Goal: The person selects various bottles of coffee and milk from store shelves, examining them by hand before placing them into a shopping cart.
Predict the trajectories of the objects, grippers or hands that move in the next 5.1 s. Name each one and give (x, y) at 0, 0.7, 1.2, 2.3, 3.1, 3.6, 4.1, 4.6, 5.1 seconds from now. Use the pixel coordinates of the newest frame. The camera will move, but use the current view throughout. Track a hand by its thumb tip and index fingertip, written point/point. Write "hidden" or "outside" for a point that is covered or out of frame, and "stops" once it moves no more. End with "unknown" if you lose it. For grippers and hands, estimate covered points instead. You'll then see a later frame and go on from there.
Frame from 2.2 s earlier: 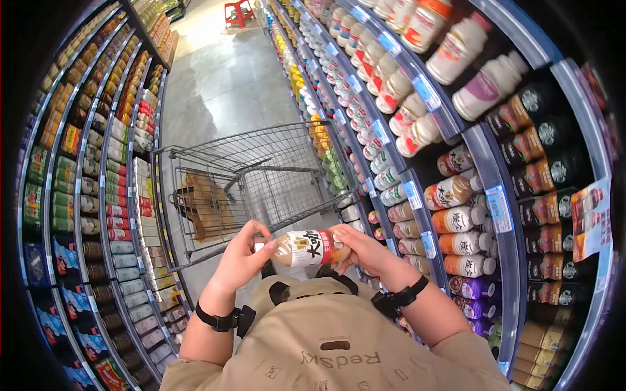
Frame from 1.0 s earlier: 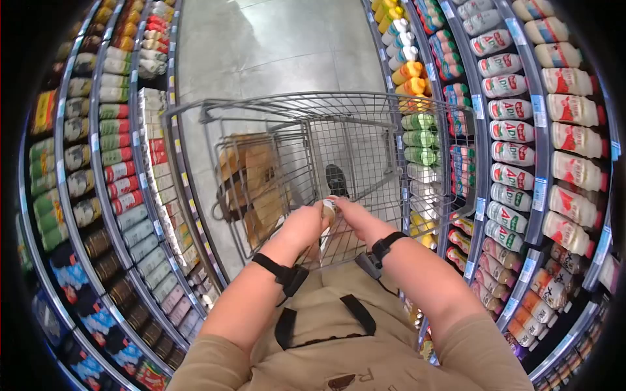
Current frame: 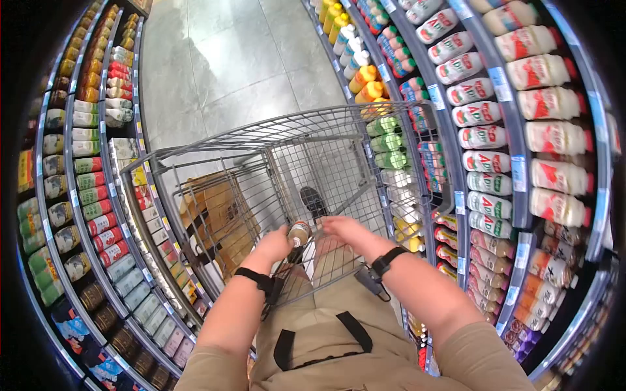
milk coffee bottle with white and red label: (551, 269) (551, 269) (551, 269) (551, 289) (378, 348) (259, 301) (278, 232) (284, 216) (289, 215)
left hand: (292, 240)/(284, 230) (269, 305)/(274, 286) (499, 294)/(509, 280) (559, 315)/(568, 311) (343, 390)/(331, 382) (215, 343)/(210, 319) (262, 245)/(259, 234) (286, 223)/(279, 214) (291, 224)/(285, 218)
right hand: (326, 224)/(321, 222) (449, 316)/(445, 303) (521, 328)/(536, 311) (541, 325)/(564, 296) (438, 373)/(417, 359) (280, 300)/(271, 277) (287, 232)/(282, 220) (293, 232)/(290, 218) (296, 232)/(290, 224)

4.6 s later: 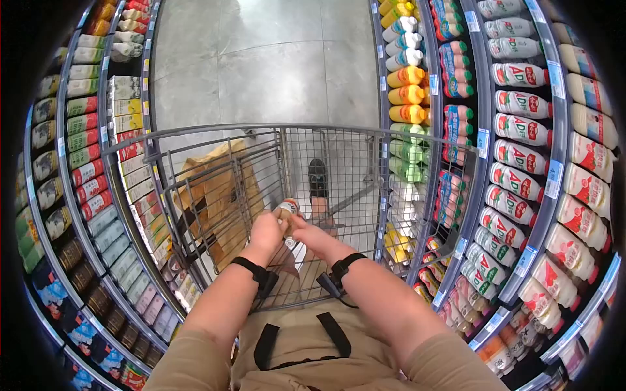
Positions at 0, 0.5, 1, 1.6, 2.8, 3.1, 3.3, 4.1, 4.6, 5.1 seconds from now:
white and orange coffee bottle: (500, 356) (500, 356) (500, 356) (500, 356) (489, 369) (486, 373) (476, 377) outside (274, 282) (286, 187)
left hand: (286, 222)/(280, 209) (291, 222)/(285, 213) (261, 260)/(260, 243) (273, 326)/(275, 309) (494, 374)/(502, 369) outside/(502, 389) outside outside (241, 311)/(240, 295) (288, 194)/(278, 180)
right hand: (292, 236)/(291, 216) (295, 238)/(290, 222) (380, 275)/(375, 252) (420, 355)/(422, 344) (473, 385)/(495, 375) (472, 389)/(494, 375) outside/(477, 373) outside (304, 299)/(288, 278) (293, 214)/(297, 194)

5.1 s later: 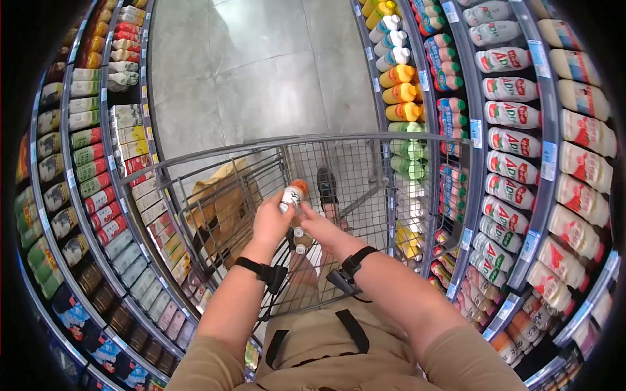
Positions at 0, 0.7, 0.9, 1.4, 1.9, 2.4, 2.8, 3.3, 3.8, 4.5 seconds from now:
white and orange coffee bottle: (505, 351) (505, 351) (505, 351) (505, 351) (505, 351) (505, 351) (503, 355) (499, 360) (471, 372) outside
left hand: (293, 205)/(283, 193) (303, 208)/(291, 196) (296, 217)/(284, 203) (272, 312)/(272, 297) (332, 327)/(334, 316) (478, 372)/(487, 363) (508, 366)/(513, 361) (498, 371)/(511, 368) outside/(489, 385) outside
right hand: (300, 223)/(303, 204) (319, 222)/(319, 210) (353, 230)/(349, 213) (415, 326)/(412, 312) (439, 360)/(444, 351) outside/(490, 380) (481, 387)/(503, 373) (481, 382)/(505, 368) (457, 389)/(475, 367) outside

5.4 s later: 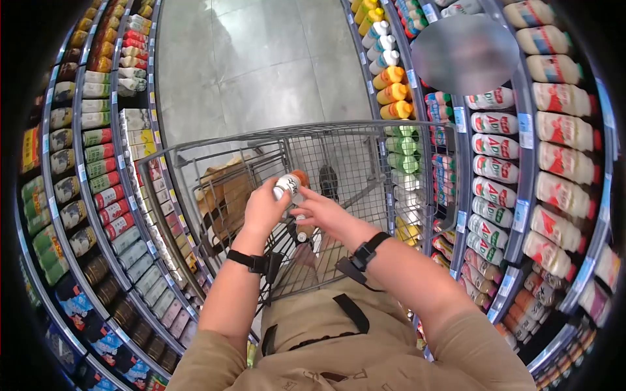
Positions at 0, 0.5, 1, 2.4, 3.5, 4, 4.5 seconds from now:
white and orange coffee bottle: (289, 185) (294, 175) (298, 173) (295, 177) stops
white and orange coffee bottle: (505, 342) (505, 342) (505, 342) (505, 342) hidden (498, 356) (455, 354)
left hand: (288, 192)/(277, 181) (300, 178)/(291, 166) (301, 183)/(291, 168) (334, 317)/(343, 299) (504, 357)/(510, 353) (496, 371)/(509, 366) (470, 375)/(473, 366)
right hand: (300, 202)/(300, 189) (297, 195)/(295, 187) (314, 192)/(312, 186) (436, 343)/(435, 336) (483, 371)/(505, 359) (489, 372)/(509, 359) (443, 373)/(459, 353)

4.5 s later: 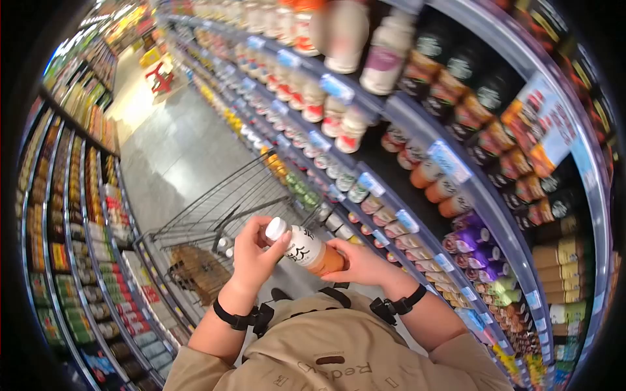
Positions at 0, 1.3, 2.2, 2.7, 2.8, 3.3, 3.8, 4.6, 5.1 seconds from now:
white and orange coffee bottle: (306, 248) (195, 251) (217, 231) stops
purple coffee bottle: (464, 225) (464, 225) (464, 225) (464, 225) (464, 225) (464, 225) (464, 225) (464, 225) (462, 247)
left hand: (289, 236)/(278, 225) (178, 245)/(177, 243) (208, 226)/(207, 232) (217, 232)/(214, 238) (217, 232)/(214, 238) (207, 230)/(208, 237) (198, 262)/(201, 263) (379, 226)/(379, 219) (476, 249)/(481, 237)
right hand: (324, 278)/(321, 249) (208, 238)/(205, 247) (227, 222)/(226, 225) (218, 229)/(219, 230) (220, 231)/(221, 232) (255, 212)/(254, 218) (329, 265)/(322, 265) (453, 285)/(453, 274) (474, 289)/(483, 263)

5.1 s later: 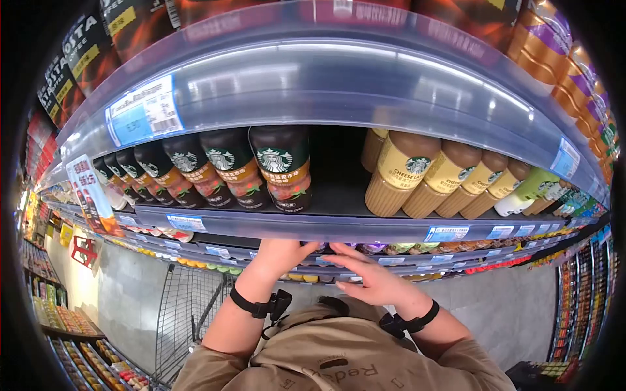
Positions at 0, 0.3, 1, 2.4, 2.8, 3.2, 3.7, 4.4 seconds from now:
purple coffee bottle: (313, 246) (306, 251) (236, 319) (188, 372) (216, 351) (228, 348) (230, 347) (204, 364)
left hand: (319, 243)/(316, 226) (312, 253)/(311, 232) (211, 321)/(203, 314) (172, 383)/(174, 378) (202, 353)/(204, 353) (224, 347)/(224, 350) (225, 352)/(224, 353) (197, 387)/(199, 383)
right hand: (341, 286)/(327, 257) (340, 285)/(328, 246) (258, 335)/(243, 314) (179, 358)/(185, 356) (207, 340)/(211, 340) (215, 344)/(219, 348) (214, 340)/(219, 340) (212, 314)/(210, 310)

